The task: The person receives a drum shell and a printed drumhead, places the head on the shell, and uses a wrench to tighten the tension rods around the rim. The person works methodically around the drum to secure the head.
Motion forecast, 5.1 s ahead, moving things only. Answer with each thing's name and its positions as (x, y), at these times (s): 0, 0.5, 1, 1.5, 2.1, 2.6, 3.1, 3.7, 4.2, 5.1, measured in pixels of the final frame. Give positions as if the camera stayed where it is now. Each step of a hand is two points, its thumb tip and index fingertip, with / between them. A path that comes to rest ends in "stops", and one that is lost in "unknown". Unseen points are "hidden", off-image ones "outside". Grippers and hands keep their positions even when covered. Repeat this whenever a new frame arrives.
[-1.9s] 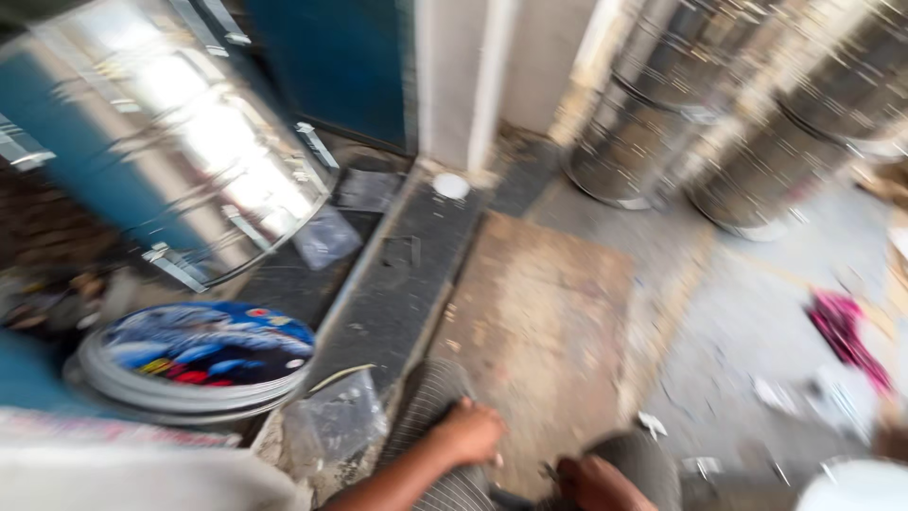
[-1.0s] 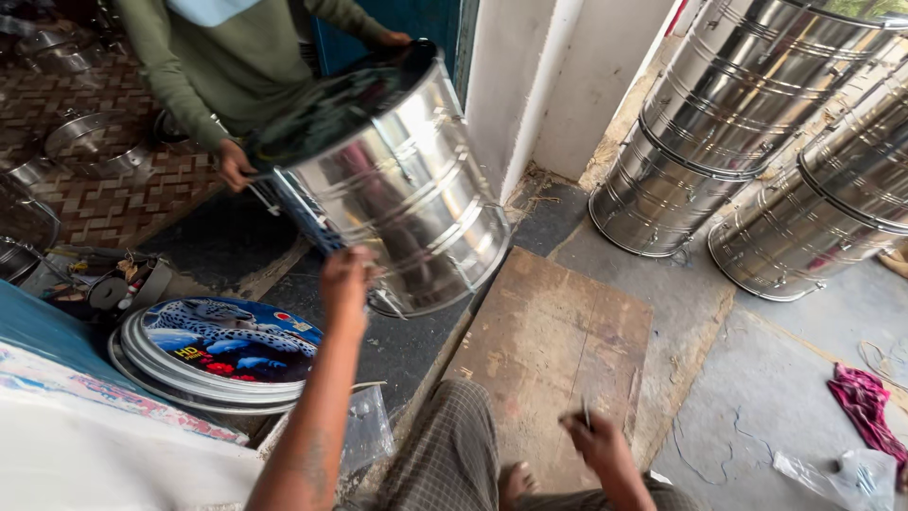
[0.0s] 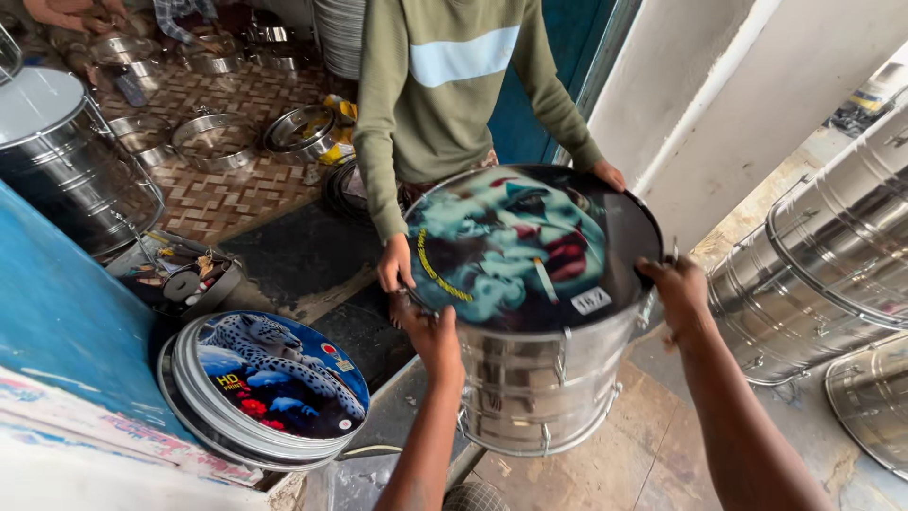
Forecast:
steel drum with Joker-print head: (532, 291) (628, 377) (727, 479) outside (673, 497) (697, 500) outside (585, 478) (641, 497) (667, 497)
small steel wrench: (674, 250) (793, 372) outside hidden hidden outside outside hidden hidden hidden
left hand: (447, 310)/(419, 297) (530, 366)/(510, 356) (614, 426)/(594, 409) (591, 419)/(584, 402) (567, 423)/(568, 413) (611, 458)/(600, 419) (637, 489)/(631, 452) outside outside outside
right hand: (644, 264)/(650, 265) (748, 374)/(756, 383) outside outside outside outside outside outside outside outside

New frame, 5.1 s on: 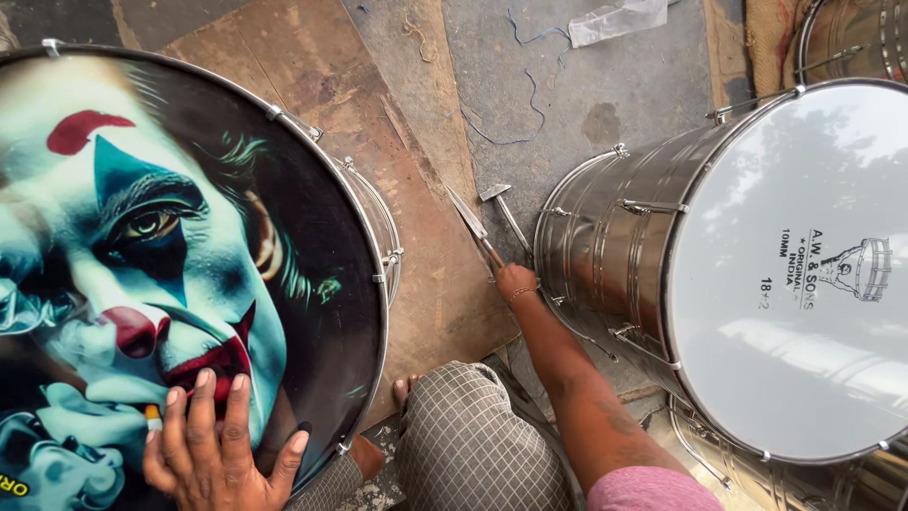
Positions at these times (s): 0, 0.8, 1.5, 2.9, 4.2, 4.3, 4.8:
steel drum with Joker-print head: (163, 277) (123, 306) (109, 287) (180, 268) (114, 266) stops
steel drum with white head: (752, 270) (752, 270) (826, 289) outside stops
small steel wrench: hidden hidden hidden (371, 332) (354, 356) hidden hidden
long thin metal hand tools: (475, 231) (456, 240) stops
left hand: (304, 431)/(237, 379) (291, 392)/(233, 336) (286, 374)/(237, 324) (332, 385)/(285, 343) (321, 388)/(300, 363) (323, 382)/(298, 361) (322, 383)/(296, 369)
right hand: (503, 270)/(504, 274) (603, 295)/(614, 280) (712, 282)/(739, 265) (371, 358)/(370, 328) (343, 372)/(345, 364) (327, 365)/(332, 356) (401, 300)/(399, 282)

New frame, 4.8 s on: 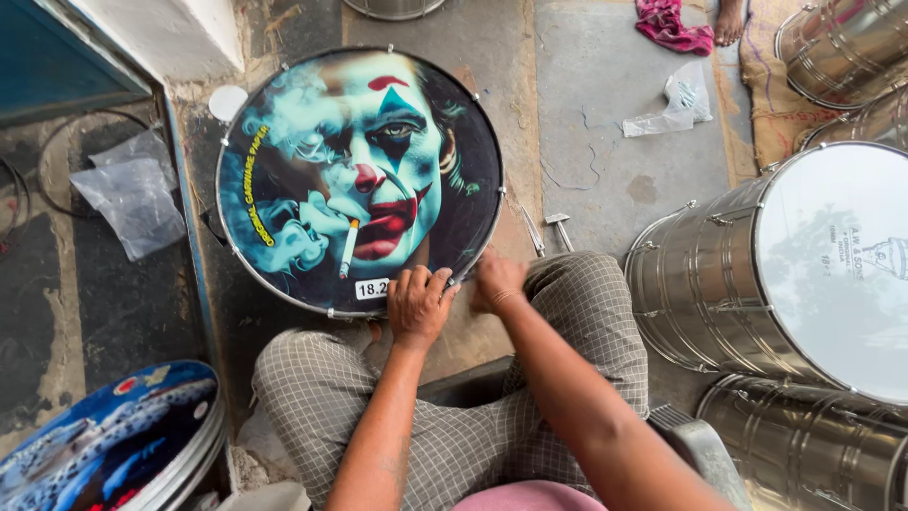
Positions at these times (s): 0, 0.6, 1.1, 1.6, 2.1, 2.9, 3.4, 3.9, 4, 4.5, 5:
steel drum with Joker-print head: (360, 183) (362, 183) (347, 193) (356, 182) (358, 183) (356, 184) (342, 199) (355, 176) (353, 178) (357, 178) (364, 182)
right hand: (483, 281)/(482, 269) (431, 310)/(427, 311) (467, 270)/(471, 260) (460, 332)/(463, 333) (433, 301)/(426, 302) (432, 313)/(429, 314) (455, 284)/(456, 286) (434, 314)/(430, 320) (432, 299)/(427, 303) (475, 282)/(477, 280) (442, 315)/(434, 313)

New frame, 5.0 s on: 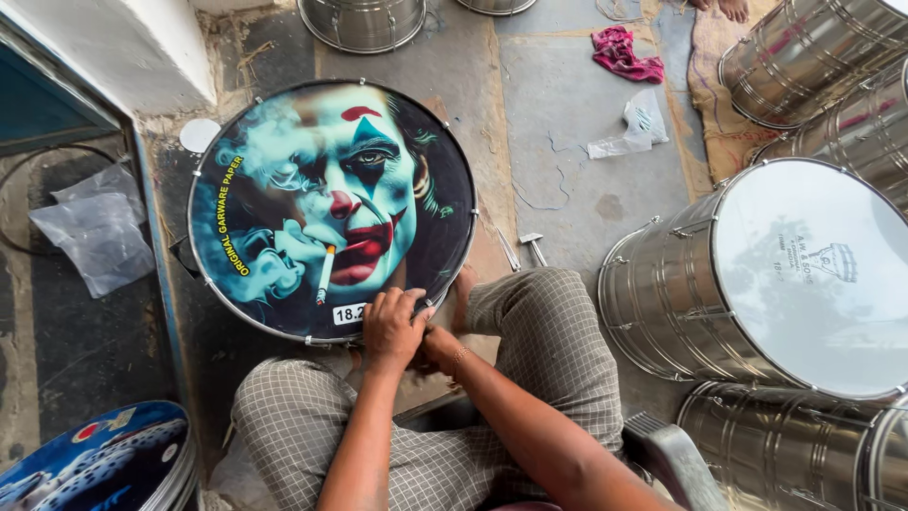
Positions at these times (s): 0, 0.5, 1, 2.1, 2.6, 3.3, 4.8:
steel drum with Joker-print head: (332, 213) (313, 207) (301, 218) (338, 189) stops
left hand: (432, 306)/(420, 292) (200, 260)/(190, 271) (239, 235)/(223, 236) (408, 298)/(402, 291) (409, 300)/(402, 294) (405, 297)/(396, 289) (408, 297)/(399, 287)
right hand: (414, 341)/(406, 339) (434, 270)/(436, 272) (439, 204)/(453, 206) (409, 304)/(405, 312) (410, 309)/(405, 319) (400, 304)/(403, 320) (401, 303)/(404, 318)

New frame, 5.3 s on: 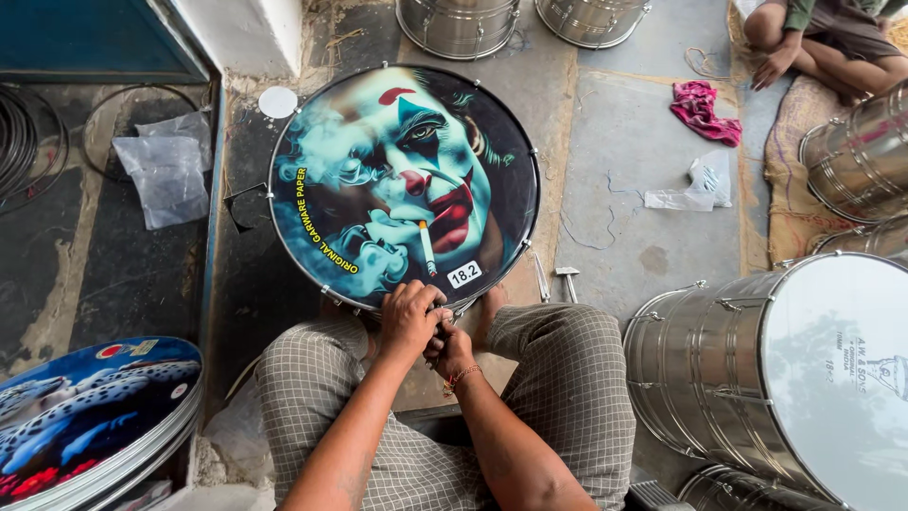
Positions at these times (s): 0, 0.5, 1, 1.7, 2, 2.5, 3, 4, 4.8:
right hand: (444, 320)/(440, 330) (434, 350)/(433, 347) (436, 340)/(430, 339) (413, 336)/(409, 331) (457, 335)/(457, 331) (418, 341)/(415, 341) (464, 328)/(465, 327) (411, 335)/(410, 332) (418, 339)/(413, 337)

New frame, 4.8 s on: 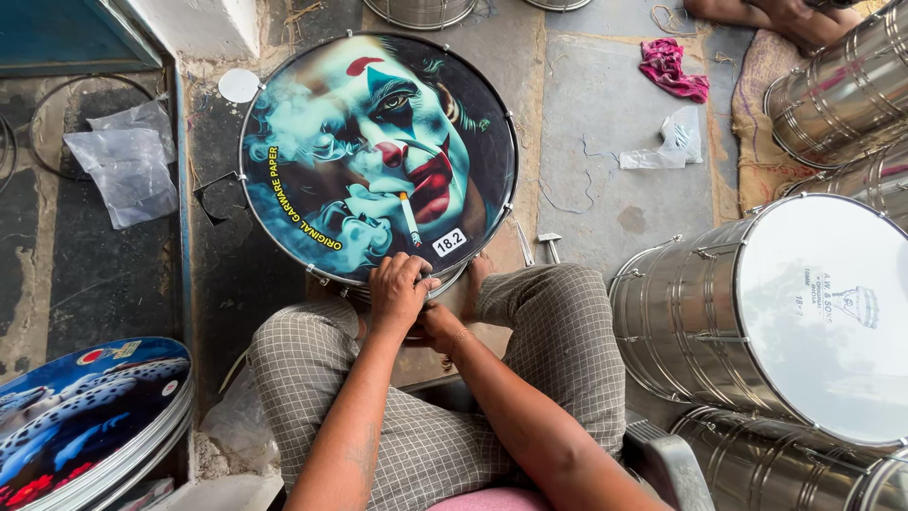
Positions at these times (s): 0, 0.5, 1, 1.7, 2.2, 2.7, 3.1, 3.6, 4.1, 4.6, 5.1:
steel drum with Joker-print head: (377, 165) (379, 162) (372, 155) (410, 168) (400, 172) (377, 164) (381, 163) (389, 161) (386, 165) stops
steel drum with white head: (773, 319) (773, 319) (773, 319) (798, 310) (756, 217) (727, 137) (712, 132) (718, 125) (705, 137) stops
small steel wrench: hidden hidden hidden hidden hidden hidden hidden (663, 166) (454, 324) (466, 303) (476, 286)
left hand: (439, 282)/(425, 270) (440, 285)/(427, 272) (433, 278)/(421, 267) (433, 284)/(421, 272) (431, 289)/(421, 278) (428, 290)/(416, 278) (430, 293)/(420, 281) (446, 282)/(436, 270) (450, 284)/(440, 270) (453, 290)/(445, 277) (451, 290)/(443, 277)
right hand: (407, 312)/(402, 311) (417, 310)/(417, 318) (494, 258)/(490, 254) (830, 398)/(832, 422) (707, 277)/(701, 282) (686, 214)/(706, 205) (681, 200)/(692, 198) (649, 175)/(653, 180) (456, 343)/(449, 342) (422, 302)/(417, 297) (479, 301)/(485, 296)

